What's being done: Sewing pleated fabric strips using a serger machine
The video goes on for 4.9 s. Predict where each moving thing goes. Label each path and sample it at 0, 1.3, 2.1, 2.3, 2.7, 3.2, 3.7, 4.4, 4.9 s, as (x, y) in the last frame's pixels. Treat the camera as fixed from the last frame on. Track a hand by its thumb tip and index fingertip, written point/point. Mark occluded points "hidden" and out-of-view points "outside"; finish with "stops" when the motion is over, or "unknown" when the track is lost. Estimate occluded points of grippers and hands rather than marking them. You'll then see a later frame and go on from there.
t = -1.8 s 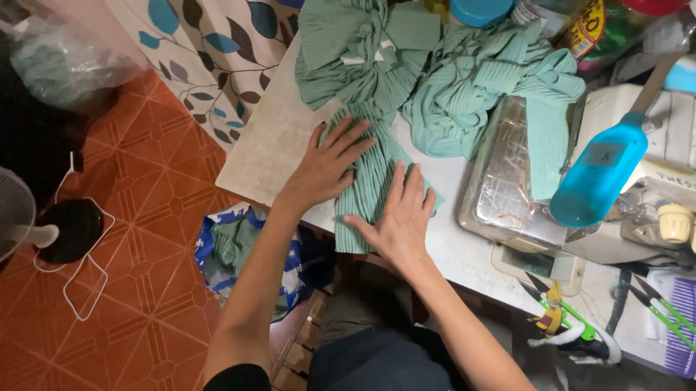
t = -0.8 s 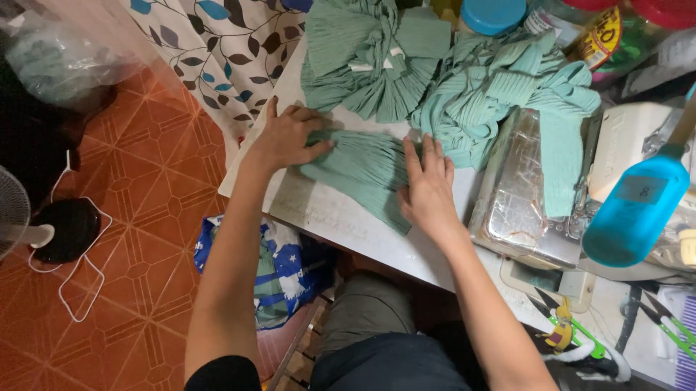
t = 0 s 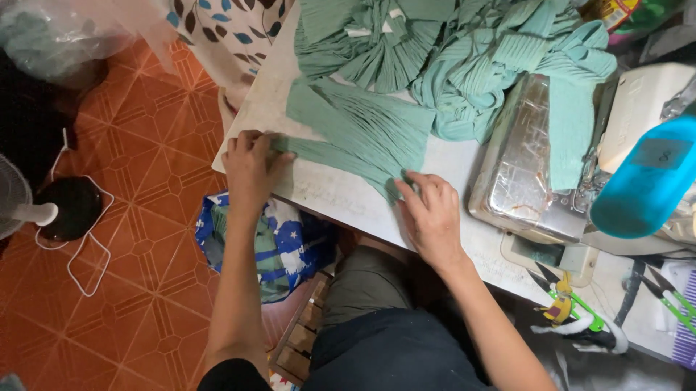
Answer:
green pleated fabric strip: (337, 157) (372, 145) (377, 137) (388, 146) (490, 245) (543, 261) (561, 259) (555, 241) (566, 190)
left hand: (292, 155)/(273, 142) (370, 86)/(356, 75) (372, 55)/(366, 62) (399, 85)/(396, 78) (552, 230)/(543, 234) (591, 222)/(584, 222) (607, 208)/(602, 191) (576, 205)/(595, 149) (526, 117)/(577, 91)
right hand: (400, 199)/(397, 183) (404, 233)/(393, 220) (407, 233)/(395, 224) (437, 232)/(442, 197) (489, 250)/(502, 223) (513, 300)/(526, 272) (531, 307)/(566, 277) (532, 292)/(558, 267) (564, 253)/(573, 230)

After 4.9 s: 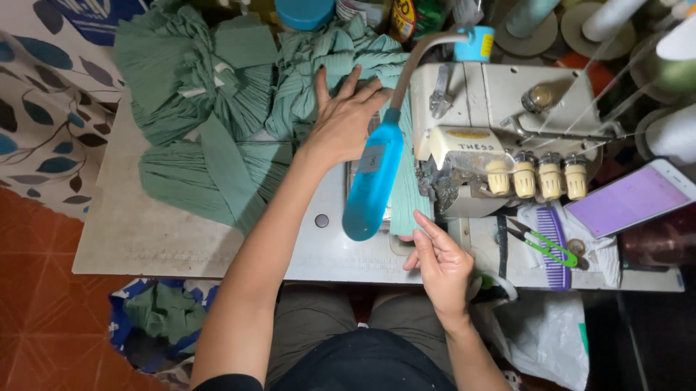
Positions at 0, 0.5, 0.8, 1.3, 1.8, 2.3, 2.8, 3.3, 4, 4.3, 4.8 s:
green pleated fabric strip: (407, 179) (389, 122) (393, 124) (393, 124) (393, 124) (393, 124) (393, 124) (398, 114) hidden hidden hidden
green pleated fabric strip: (229, 174) (229, 174) (229, 174) (238, 185) (235, 181) (409, 264) (410, 246) (412, 238) (411, 192) (409, 152) (394, 120)
left hand: (359, 126)/(387, 95) (378, 85)/(365, 81) (348, 68)/(359, 71) (255, 260)/(257, 253) (265, 252)/(262, 246) (415, 210)/(410, 206) (422, 187)/(413, 187) (418, 229)/(417, 179) (361, 134)/(389, 106) (394, 120)/(386, 77) (379, 72)/(374, 55)
right hand: (416, 236)/(418, 213) (414, 229)/(419, 203) (416, 258)/(413, 232) (425, 261)/(420, 246) (382, 285)/(378, 269) (399, 282)/(392, 260) (408, 285)/(413, 252) (409, 286)/(424, 250) (411, 243)/(416, 216) (411, 231)/(412, 206) (411, 262)/(413, 231)

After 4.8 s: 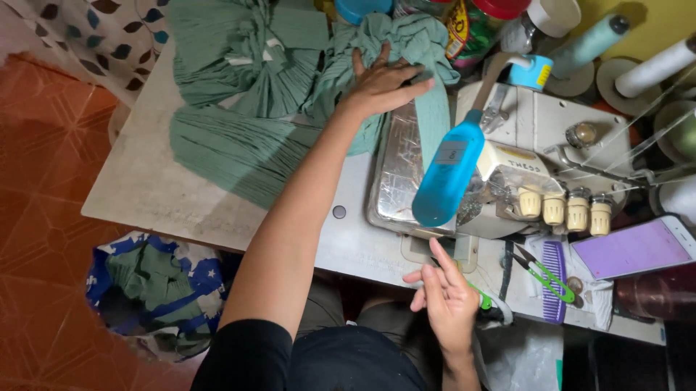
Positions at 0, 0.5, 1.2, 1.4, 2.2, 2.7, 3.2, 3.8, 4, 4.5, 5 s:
green pleated fabric strip: hidden hidden (248, 184) (258, 198) (401, 289) (426, 254) (436, 250) (428, 243) (432, 222) (433, 181) (429, 116)
left hand: (431, 83)/(424, 66) (313, 225)/(288, 211) (291, 224)/(274, 221) (269, 193)/(262, 195) (397, 349)/(405, 344) (428, 280)/(439, 230) (439, 253)/(449, 209) (441, 212)/(438, 157) (439, 193)/(435, 142) (438, 136)/(425, 93) (424, 76)/(401, 84)
right hand: (427, 269)/(434, 241) (418, 284)/(412, 263) (390, 293)/(381, 275) (362, 283)/(355, 268) (398, 234)/(371, 216) (419, 246)/(403, 242) (429, 281)/(449, 248) (422, 287)/(438, 257) (425, 282)/(440, 251) (438, 248)/(444, 221) (426, 239)/(440, 205)

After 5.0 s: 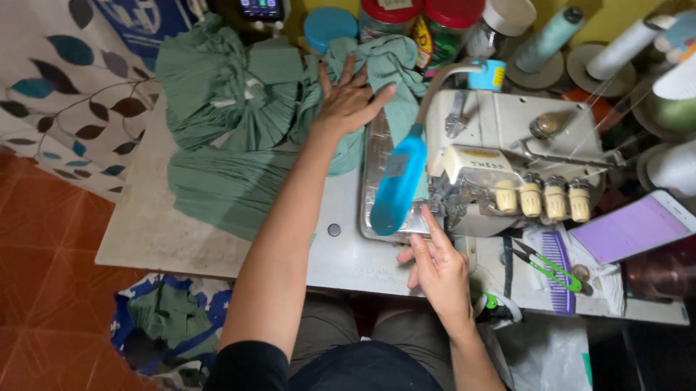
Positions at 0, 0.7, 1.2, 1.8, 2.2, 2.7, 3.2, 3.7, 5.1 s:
green pleated fabric strip: (405, 125) (411, 139) (411, 139) (411, 139) (411, 139) (417, 130) hidden hidden hidden
green pleated fabric strip: hidden (242, 222) (314, 287) (423, 254) (431, 248) (424, 240) (423, 202) (409, 138) (412, 139)
heap of chained green fabric strips: (361, 89) (351, 107) (351, 107) (351, 107) (351, 107) (351, 107) (358, 99) (362, 89) (352, 99)
left hand: (393, 90)/(377, 99) (330, 285)/(301, 240) (363, 317)/(370, 311) (429, 204)/(423, 207) (436, 205)/(432, 197) (429, 223)/(428, 168) (379, 151)/(400, 127) (409, 125)/(397, 93) (291, 246)/(290, 258)
right hand: (415, 242)/(426, 207) (398, 283)/(390, 257) (381, 323)/(368, 263) (411, 288)/(410, 267) (422, 288)/(442, 253) (417, 288)/(430, 258) (423, 251)/(433, 223) (423, 235)/(429, 207) (366, 282)/(360, 261)

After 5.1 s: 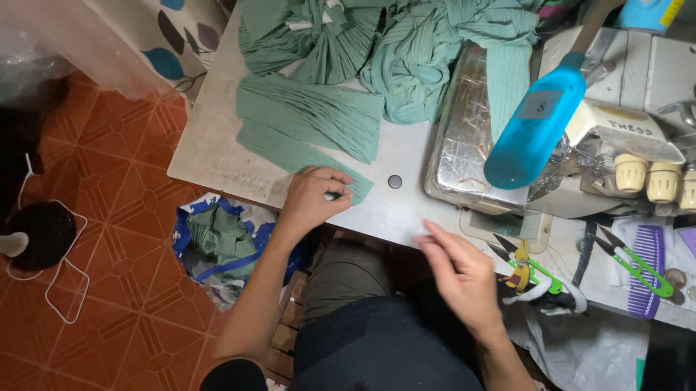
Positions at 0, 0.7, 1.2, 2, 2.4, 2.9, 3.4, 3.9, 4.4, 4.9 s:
green pleated fabric strip: (299, 160) (220, 62) (449, 245) (495, 216) (495, 227) (489, 234) (501, 196) (507, 146) (496, 79) (497, 92)
green pleated fabric strip: hidden (308, 166) (293, 164) (293, 164) (293, 164) (293, 164) (293, 164) (293, 164) (293, 164) (300, 167)
heap of chained green fabric strips: (435, 49) (435, 49) (435, 49) (435, 49) (435, 49) (435, 49) (435, 49) (452, 29) (445, 23) (441, 42)
left hand: (347, 195)/(344, 206) (159, 3)/(172, 22) (445, 305)/(474, 289) (509, 251)/(522, 209) (505, 227)/(523, 193) (508, 209)/(522, 158) (514, 148)/(521, 102) (498, 88)/(510, 50) (464, 27)/(451, 28) (366, 163)/(357, 150)
right hand: (425, 246)/(423, 223) (350, 246)/(354, 204) (467, 198)/(417, 184) (472, 224)/(467, 224) (481, 252)/(468, 256) (468, 274)/(465, 264) (491, 246)/(511, 215) (507, 217)/(507, 197) (502, 229)/(507, 201) (453, 269)/(442, 246)

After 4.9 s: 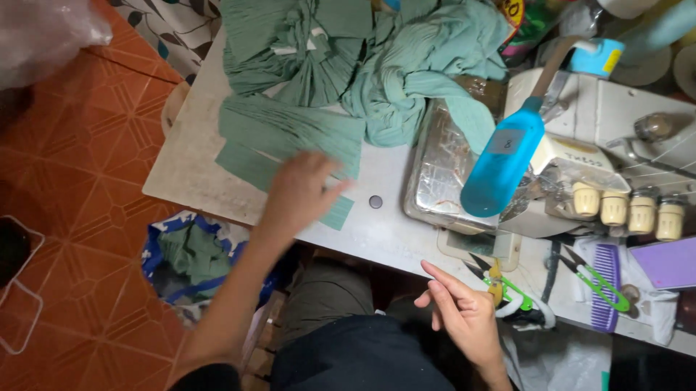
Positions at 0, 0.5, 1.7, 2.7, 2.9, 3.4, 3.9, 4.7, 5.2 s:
stack of green pleated fabric strips: (294, 133) (294, 133) (294, 133) (294, 133) (294, 133) (294, 133) (294, 133) (303, 172) (300, 157)
green pleated fabric strip: (283, 185) (331, 239) (480, 241) (488, 189) (486, 167) (488, 124) (480, 119) stops
heap of chained green fabric strips: (419, 65) (419, 65) (419, 65) (433, 63) (433, 57) (429, 51) (434, 52) (418, 67) (418, 67)
left hand: (349, 182)/(340, 169) (372, 281)/(378, 273) (506, 207)/(497, 204) (494, 148)/(495, 102) (436, 108)/(474, 90) (482, 81)/(458, 68) (431, 81)/(435, 81) (284, 123)/(294, 116) (255, 131)/(255, 114)
right hand: (434, 286)/(423, 263) (416, 283)/(411, 243) (458, 280)/(489, 248) (470, 244)/(489, 213) (476, 235)/(485, 207) (474, 230)/(485, 200) (471, 276)/(472, 244) (431, 281)/(426, 254) (243, 253)/(239, 214)

